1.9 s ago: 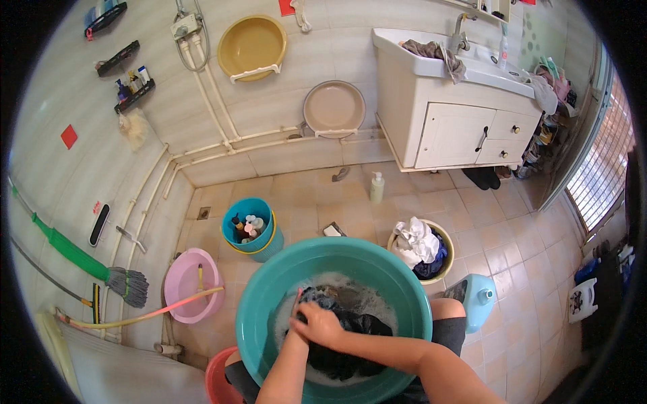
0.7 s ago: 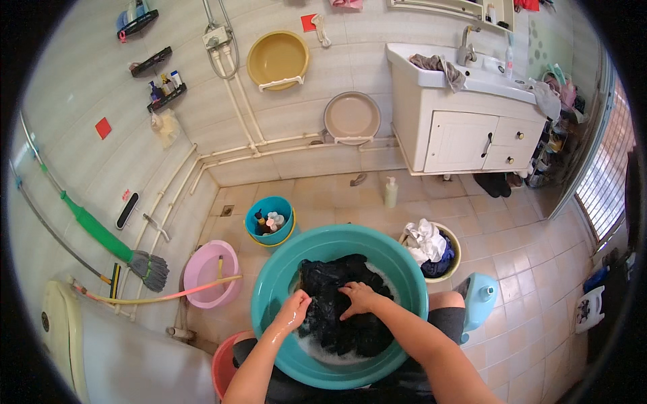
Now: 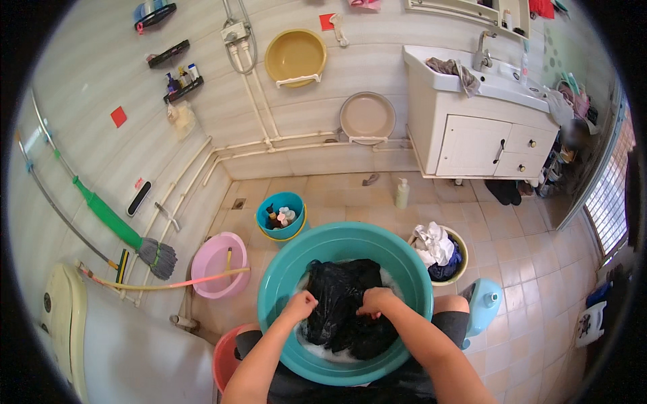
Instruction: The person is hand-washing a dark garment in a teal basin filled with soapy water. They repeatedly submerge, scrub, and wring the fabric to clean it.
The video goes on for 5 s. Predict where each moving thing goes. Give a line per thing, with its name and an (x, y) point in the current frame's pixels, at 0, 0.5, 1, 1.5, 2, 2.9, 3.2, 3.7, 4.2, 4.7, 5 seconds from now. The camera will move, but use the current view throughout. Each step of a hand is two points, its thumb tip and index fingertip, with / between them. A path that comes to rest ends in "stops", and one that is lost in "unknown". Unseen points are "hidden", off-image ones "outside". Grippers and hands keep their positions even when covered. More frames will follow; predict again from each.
black garment with brown cuff: (347, 307) (350, 305) (341, 318) (339, 299) (331, 299) (333, 309) (343, 303) (354, 296) (333, 297) (345, 309) (352, 303)
left hand: (318, 303)/(312, 304) (314, 279)/(311, 282) (322, 255)/(323, 253) (336, 275)/(334, 263) (300, 241)/(294, 252) (307, 235)/(309, 234) (332, 288)/(327, 279) (339, 291)/(332, 279) (294, 248)/(287, 246) (310, 281)/(303, 279) (320, 270)/(314, 269)
right hand: (360, 314)/(370, 312) (364, 298)/(371, 294) (340, 278)/(340, 257) (352, 224)/(351, 207) (390, 195)/(386, 186) (351, 251)/(351, 247) (356, 230)/(350, 232) (390, 197)/(375, 201) (386, 232)/(396, 217) (380, 273)/(374, 277) (358, 259)/(369, 249)

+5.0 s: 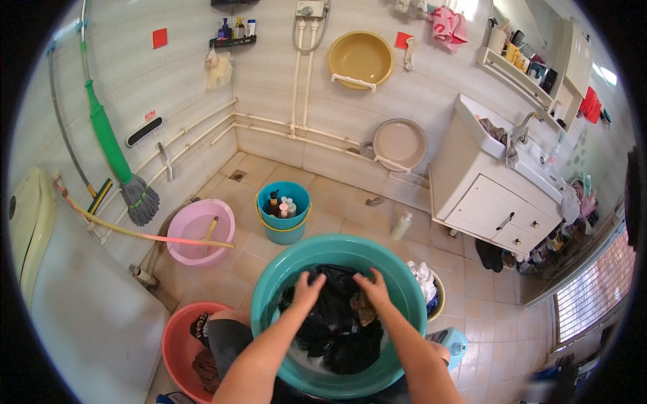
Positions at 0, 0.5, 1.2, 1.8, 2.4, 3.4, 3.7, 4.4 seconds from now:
black garment with brown cuff: (336, 318) (332, 337) stops
left hand: (315, 278)/(307, 274) (325, 306)/(319, 300) (309, 285)/(316, 288) (323, 293)/(327, 297) (312, 288)/(312, 298) (312, 289)/(302, 296) (316, 286)/(324, 292) (309, 290)/(301, 298)
right hand: (355, 278)/(365, 271) (330, 308)/(339, 296) (319, 302)/(328, 288) (318, 301)/(324, 302) (334, 296)/(343, 291) (335, 297)/(344, 291) (322, 297)/(328, 292) (336, 300)/(349, 293)

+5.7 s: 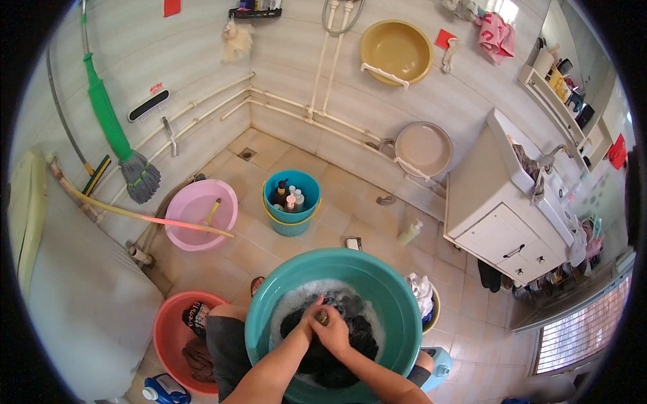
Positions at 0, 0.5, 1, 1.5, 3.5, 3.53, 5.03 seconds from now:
left hand: (321, 296)/(329, 304) (322, 288)/(312, 294) (325, 296)/(334, 303) (339, 291)/(329, 287) (314, 300)/(313, 300) (312, 296)/(316, 298) (319, 298)/(312, 304)
right hand: (314, 316)/(323, 308) (348, 299)/(355, 296) (308, 321)/(314, 317) (380, 309)/(383, 309) (338, 301)/(345, 295) (331, 303)/(337, 295) (333, 293)/(335, 300)

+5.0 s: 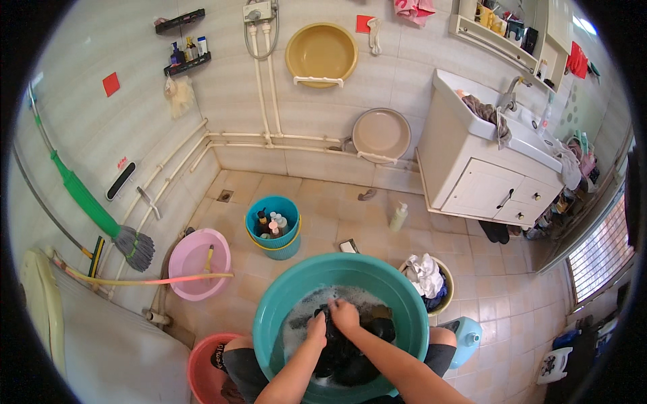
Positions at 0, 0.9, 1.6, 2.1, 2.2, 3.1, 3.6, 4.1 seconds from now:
black garment with brown cuff: (344, 345) (346, 350) (350, 347) (348, 351) (345, 345) (344, 343) (351, 346) (340, 332)
left hand: (322, 308)/(320, 315) (320, 310)/(324, 313) (309, 312)/(322, 311) (316, 308)/(321, 309) (314, 306)/(314, 311) (317, 304)/(318, 308) (312, 310)/(322, 313) (308, 298)/(301, 289)
right hand: (333, 300)/(338, 305) (320, 308)/(326, 311) (304, 336)/(311, 329) (321, 314)/(327, 315) (339, 300)/(348, 299) (341, 295)/(349, 298) (308, 330)/(314, 322) (346, 302)/(354, 292)

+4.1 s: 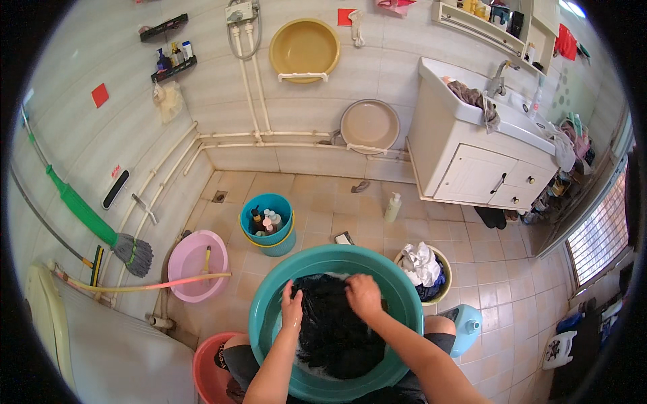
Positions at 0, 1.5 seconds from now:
black garment with brown cuff: (336, 325) (349, 340)
left hand: (301, 293)/(294, 285) (287, 285)/(275, 302)
right hand: (339, 295)/(346, 284) (409, 314)/(424, 307)

